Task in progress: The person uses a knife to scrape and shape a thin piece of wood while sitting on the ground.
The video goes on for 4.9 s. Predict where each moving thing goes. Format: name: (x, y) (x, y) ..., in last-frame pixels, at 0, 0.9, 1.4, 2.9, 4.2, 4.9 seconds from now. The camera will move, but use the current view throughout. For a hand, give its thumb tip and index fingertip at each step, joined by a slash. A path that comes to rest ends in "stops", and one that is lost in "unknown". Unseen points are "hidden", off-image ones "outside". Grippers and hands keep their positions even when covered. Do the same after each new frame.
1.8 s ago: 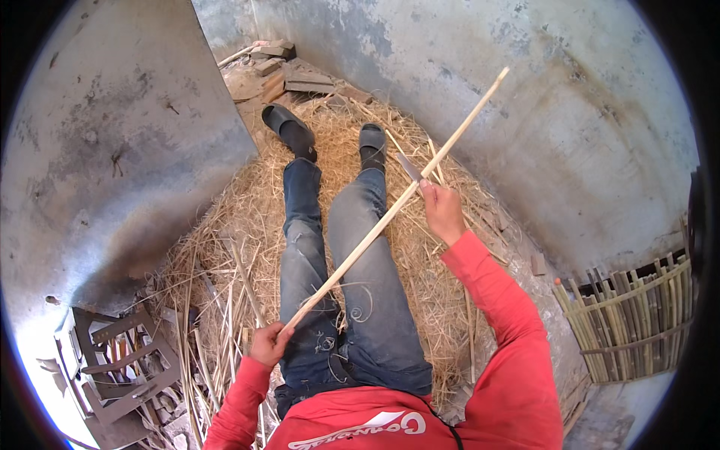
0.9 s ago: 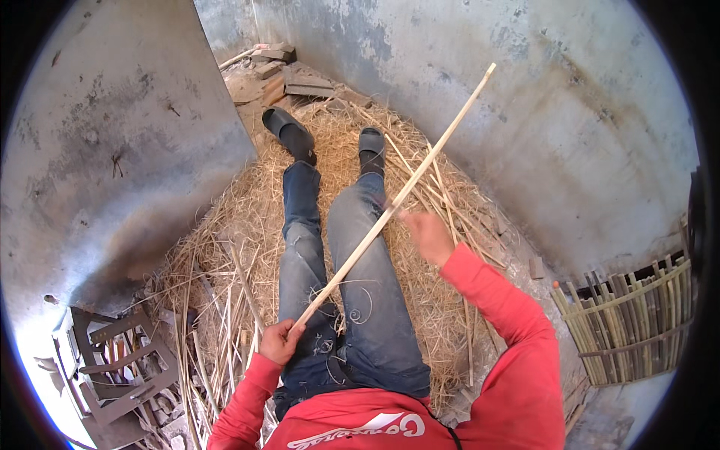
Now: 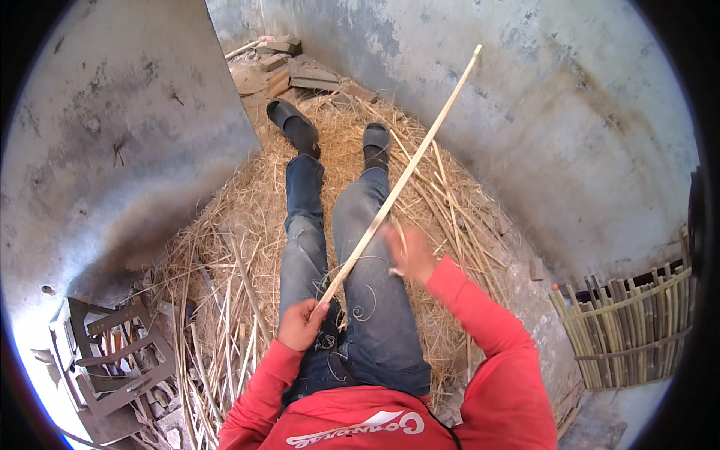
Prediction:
long thin bamboo strip: (396, 193) (405, 187) (404, 174) (404, 192) (390, 227) (386, 222)
knife with pink handle: (385, 228) (414, 177) (368, 267) (318, 210) (308, 248) (374, 260)
left hand: (325, 305)/(322, 320) (334, 301)/(326, 312) (332, 300)/(329, 317) (325, 305)/(320, 290) (315, 305)/(309, 298) (310, 325)/(308, 317)
right hand: (385, 231)/(388, 240) (416, 184)/(418, 205) (374, 267)/(389, 273) (333, 215)/(337, 208) (320, 246)/(325, 241) (372, 265)/(391, 270)

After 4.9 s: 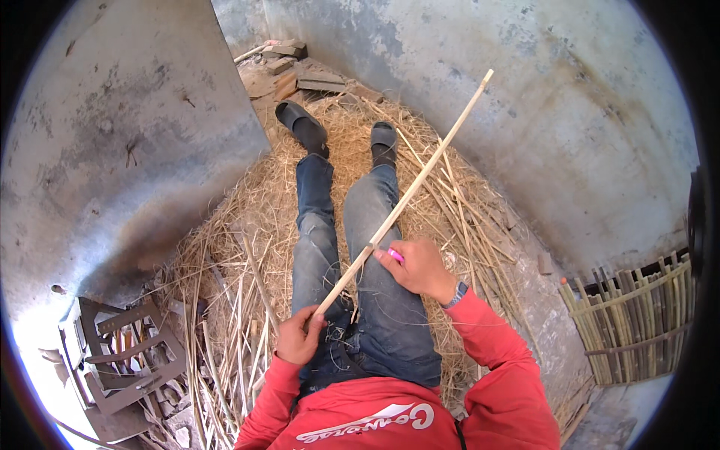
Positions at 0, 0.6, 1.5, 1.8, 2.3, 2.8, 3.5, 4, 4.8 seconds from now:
long thin bamboo strip: (394, 215) (396, 210) (366, 251) (364, 251) (368, 248) (361, 267) (361, 262) (357, 267) (369, 250)
knife with pink handle: (382, 250) (382, 242) (456, 174) (424, 172) (382, 239) (409, 200) (387, 230) (398, 197) (478, 129)
left hand: (321, 317)/(319, 310) (353, 283)/(352, 290) (293, 357)/(294, 364) (304, 341)/(302, 341) (362, 258)/(357, 262) (325, 325)/(318, 329) (341, 298)/(337, 301) (327, 325)/(323, 328) (303, 342)/(299, 344)
right hand: (381, 254)/(399, 260) (381, 249)/(400, 254) (453, 169)/(457, 182) (422, 173)/(426, 188) (379, 246)/(401, 253) (406, 203)/(419, 218) (385, 235)/(406, 247) (396, 203)/(410, 216) (445, 139)/(457, 153)

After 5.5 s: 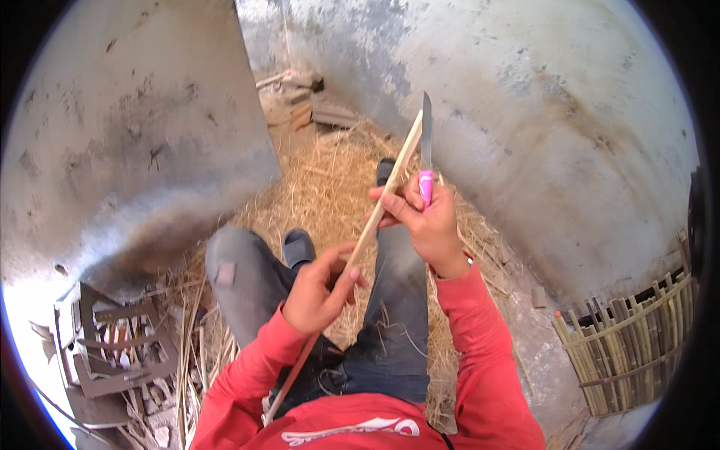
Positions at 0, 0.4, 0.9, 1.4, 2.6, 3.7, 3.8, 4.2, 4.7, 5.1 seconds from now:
long thin bamboo strip: (354, 256) (331, 234) (326, 178) (357, 180) (340, 201) (344, 196) (344, 197) (352, 197) (349, 206) (350, 196)
knife with pink handle: (426, 161) (399, 126) (359, 127) (368, 178) (359, 179) (369, 167) (373, 162) (382, 158) (375, 169) (377, 158)
left hand: (354, 270)/(357, 246) (334, 232)/(348, 223) (335, 156)/(345, 150) (356, 179)/(367, 185) (342, 194)/(355, 197) (345, 193)/(358, 193) (345, 195)/(358, 194) (351, 198)/(364, 197) (351, 203)/(362, 202) (350, 195)/(362, 195)
right hand: (388, 196)/(416, 206) (365, 161)/(395, 174) (362, 138)/(367, 158) (367, 180)/(377, 192) (357, 180)/(363, 196) (376, 167)/(380, 181) (382, 158)/(382, 173) (384, 160)/(391, 172) (375, 168)/(387, 186) (373, 165)/(379, 181)

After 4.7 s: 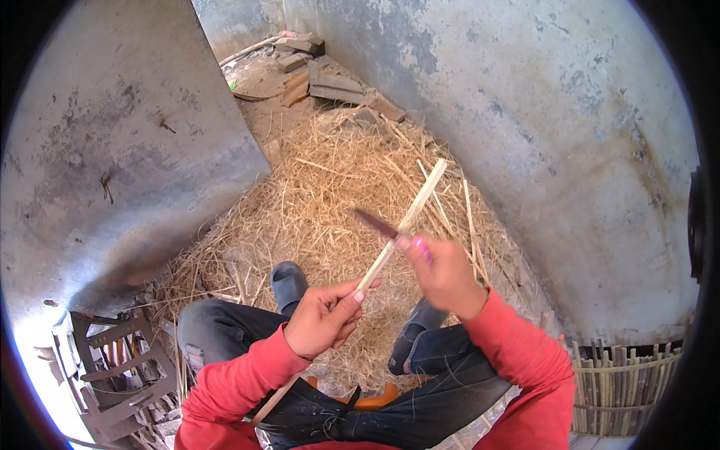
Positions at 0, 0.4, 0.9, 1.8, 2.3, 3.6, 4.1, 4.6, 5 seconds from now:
long thin bamboo strip: (358, 294) (360, 284) (356, 283) (358, 282) (377, 297) (341, 321) (337, 327) stops
knife with pink handle: (401, 237) (407, 221) (391, 237) (374, 269) (468, 185) (383, 261) (376, 285) (371, 292) (377, 285)
left hand: (361, 297)/(378, 282) (361, 290)/(378, 275) (355, 286)/(376, 280) (358, 287)/(376, 283) (373, 304)/(390, 299) (364, 291)/(371, 260) (359, 292)/(371, 266) (365, 297)/(377, 267) (366, 289)/(378, 273)
right hand: (402, 241)/(416, 261) (400, 239)/(405, 254) (396, 243)/(404, 257) (371, 282)/(379, 279) (443, 202)/(446, 196) (392, 271)/(402, 264) (376, 301)/(394, 288) (371, 302)/(394, 307) (373, 297)/(399, 302)

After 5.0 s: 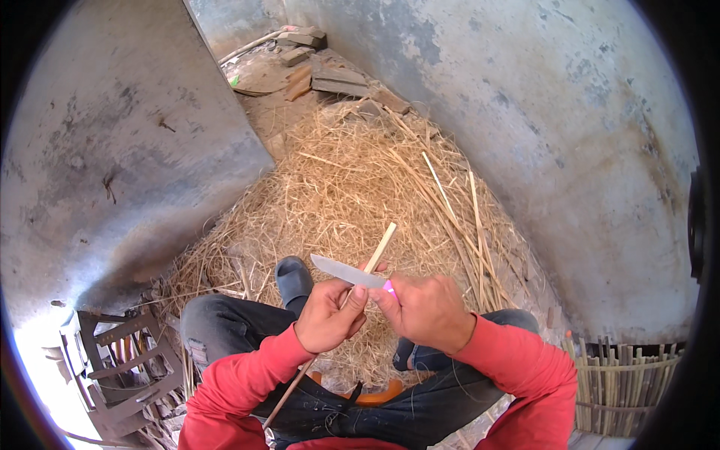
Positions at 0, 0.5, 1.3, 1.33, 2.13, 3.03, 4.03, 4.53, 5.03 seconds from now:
long thin bamboo strip: (334, 325) (332, 334) (330, 332) (330, 332) (326, 338) (330, 344) (360, 317) (356, 315) (350, 320)
knife with pink handle: (376, 282) (373, 284) (375, 284) (374, 283) (409, 225) (447, 178) (436, 204) (405, 230) (393, 250)
left hand: (364, 286)/(378, 269) (360, 288)/(371, 311) (362, 288)/(367, 261) (362, 287)/(367, 262) (354, 281)/(362, 261) (358, 301)/(371, 262) (375, 310)/(382, 277) (372, 306)/(379, 277) (370, 308)/(378, 282)
right hand: (372, 294)/(399, 299) (372, 294)/(387, 307) (372, 295)/(400, 301) (372, 294)/(400, 299) (415, 232)/(430, 260) (446, 188)/(464, 221) (447, 211)/(446, 228) (416, 232)/(424, 251) (402, 252)/(413, 274)

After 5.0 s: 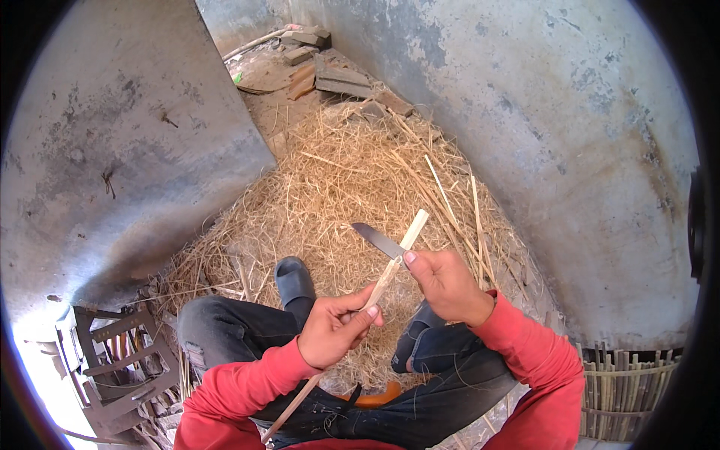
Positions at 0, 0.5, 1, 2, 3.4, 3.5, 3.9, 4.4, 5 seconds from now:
long thin bamboo strip: (354, 323) (355, 317) (353, 316) (359, 313) (346, 307) (351, 309) (346, 309) (346, 306) (356, 309)
knife with pink handle: (399, 253) (417, 225) (413, 229) (429, 212) (399, 234) (424, 211) (390, 242) (403, 236) (423, 220)
left hand: (374, 311)/(382, 285) (375, 304)/(381, 276) (375, 304)/(379, 275) (377, 304)/(383, 277) (366, 300)/(375, 279) (368, 301)/(376, 280) (365, 297)/(370, 275) (366, 297)/(374, 276) (367, 300)/(380, 273)
right hand: (408, 255)/(418, 277) (413, 240)/(414, 260) (403, 249)/(411, 257) (435, 217)/(439, 239) (413, 237)/(422, 262) (429, 222)/(434, 250) (404, 245)/(407, 263) (409, 249)/(405, 275) (436, 221)/(429, 248)

